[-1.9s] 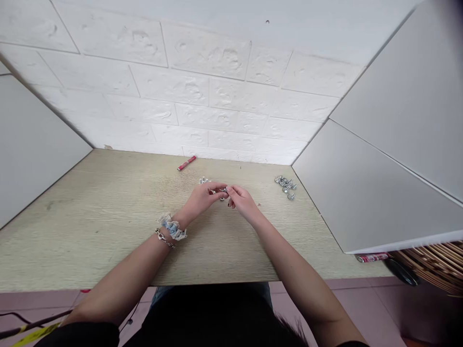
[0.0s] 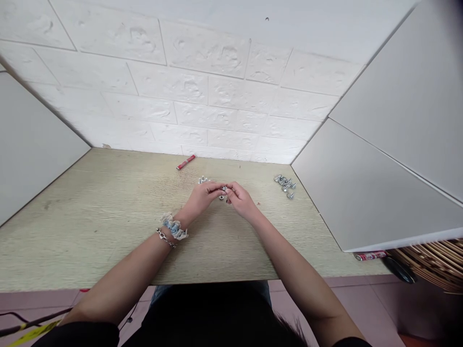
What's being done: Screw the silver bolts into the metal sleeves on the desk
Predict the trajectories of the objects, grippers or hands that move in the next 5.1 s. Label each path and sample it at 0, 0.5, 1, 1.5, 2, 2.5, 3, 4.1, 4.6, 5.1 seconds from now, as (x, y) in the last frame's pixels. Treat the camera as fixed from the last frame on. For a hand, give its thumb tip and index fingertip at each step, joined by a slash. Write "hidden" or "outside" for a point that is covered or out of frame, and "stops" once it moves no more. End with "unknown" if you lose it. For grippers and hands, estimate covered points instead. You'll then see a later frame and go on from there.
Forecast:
right hand: (226, 190)/(223, 191) (227, 189)/(224, 193) (226, 188)/(223, 192) (226, 189)/(225, 192) (230, 183)/(229, 199) (230, 185)/(229, 187) (230, 193)/(234, 184) (234, 180)/(228, 195) (235, 196)/(237, 181) (231, 183)/(230, 198)

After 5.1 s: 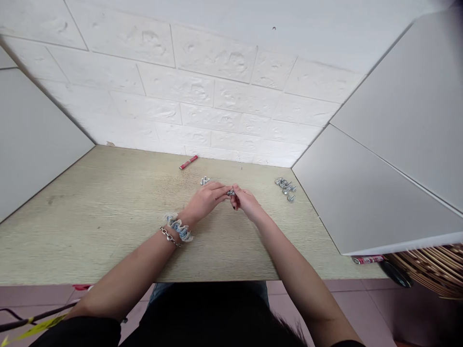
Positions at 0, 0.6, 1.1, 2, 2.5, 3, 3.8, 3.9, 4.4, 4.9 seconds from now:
right hand: (233, 184)/(231, 199) (231, 187)/(231, 196) (232, 185)/(233, 200) (233, 190)/(233, 189) (232, 183)/(234, 199) (231, 188)/(230, 191) (239, 180)/(236, 199) (238, 181)/(238, 201) (229, 189)/(231, 187) (238, 190)/(240, 180)

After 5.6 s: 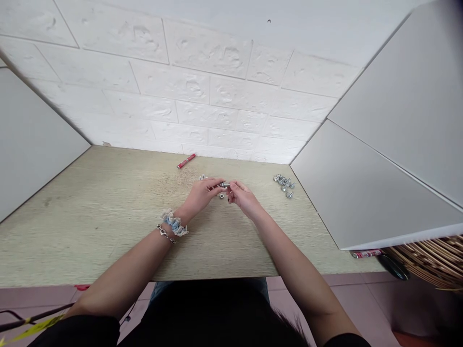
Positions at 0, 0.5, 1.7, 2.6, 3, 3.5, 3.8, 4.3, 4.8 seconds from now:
left hand: (226, 188)/(227, 185) (225, 187)/(227, 183) (220, 180)/(219, 175) (221, 182)/(221, 176) (221, 182)/(221, 176) (225, 185)/(224, 180) (226, 189)/(228, 184) (226, 194)/(231, 189) (224, 194)/(231, 183)
right hand: (231, 183)/(228, 188) (229, 186)/(230, 180) (221, 200)/(220, 199) (223, 199)/(217, 196) (223, 198)/(217, 197) (232, 182)/(229, 185) (230, 183)/(226, 187) (225, 187)/(223, 188) (225, 189)/(223, 187)

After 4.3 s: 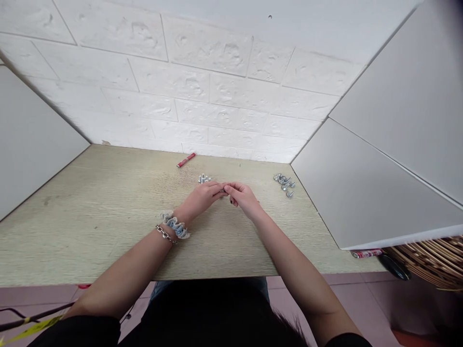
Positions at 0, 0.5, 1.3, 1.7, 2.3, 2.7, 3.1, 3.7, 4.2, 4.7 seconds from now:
silver bolt: hidden hidden (225, 187) (209, 177) (193, 167) (195, 169) (197, 172) (202, 172) (206, 172) hidden
left hand: (226, 193)/(231, 188) (224, 193)/(231, 182) (226, 194)/(230, 178) (210, 169)/(211, 169) (191, 162)/(197, 165) (194, 160)/(198, 165) (205, 168)/(205, 171) (204, 171)/(207, 170) (204, 168)/(207, 166) (214, 174)/(215, 169)
right hand: (225, 186)/(223, 188) (224, 188)/(223, 186) (224, 191)/(224, 188) (229, 184)/(231, 180) (223, 187)/(226, 186) stops

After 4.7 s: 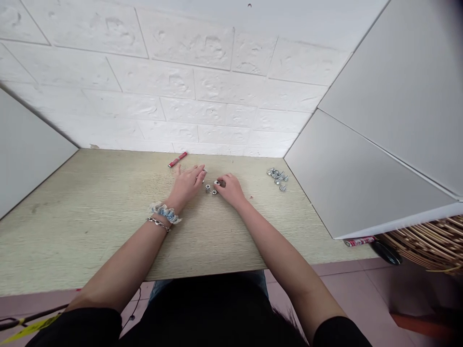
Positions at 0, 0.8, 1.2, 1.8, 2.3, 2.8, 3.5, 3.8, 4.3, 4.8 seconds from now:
silver bolt: (282, 188) (282, 188) (282, 188) (282, 188) (282, 188) (282, 188) (275, 185) (234, 183) (223, 187) (217, 183)
left hand: (205, 173)/(207, 167) (213, 183)/(214, 175) (213, 185)/(213, 177) (212, 183)/(211, 181) (212, 181)/(212, 177) (207, 178)/(209, 169) (207, 179)/(209, 175) (223, 193)/(226, 184) (225, 192)/(224, 185) (218, 186)/(221, 180)
right hand: (215, 185)/(216, 184) (215, 184)/(216, 183) (214, 185)/(216, 183) (215, 184)/(217, 184) (214, 186)/(217, 177) (262, 163)/(260, 164) (288, 170)/(289, 176) (256, 160)/(254, 171) (247, 159)/(238, 169) (219, 175)/(219, 191)

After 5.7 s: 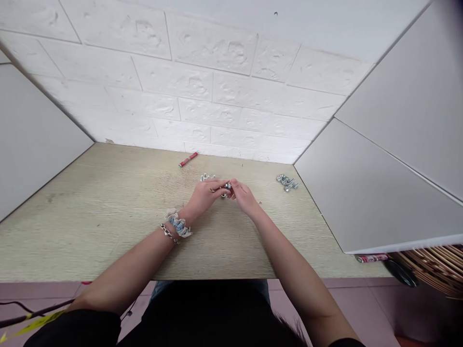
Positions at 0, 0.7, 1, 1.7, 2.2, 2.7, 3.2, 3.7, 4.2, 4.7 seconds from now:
right hand: (233, 178)/(227, 191) (231, 181)/(227, 192) (230, 191)/(235, 184) (235, 186)/(237, 182) (233, 190)/(236, 186) (230, 181)/(231, 189) (233, 178)/(232, 195) (236, 176)/(233, 194) (236, 178)/(231, 187) (232, 178)/(234, 193)

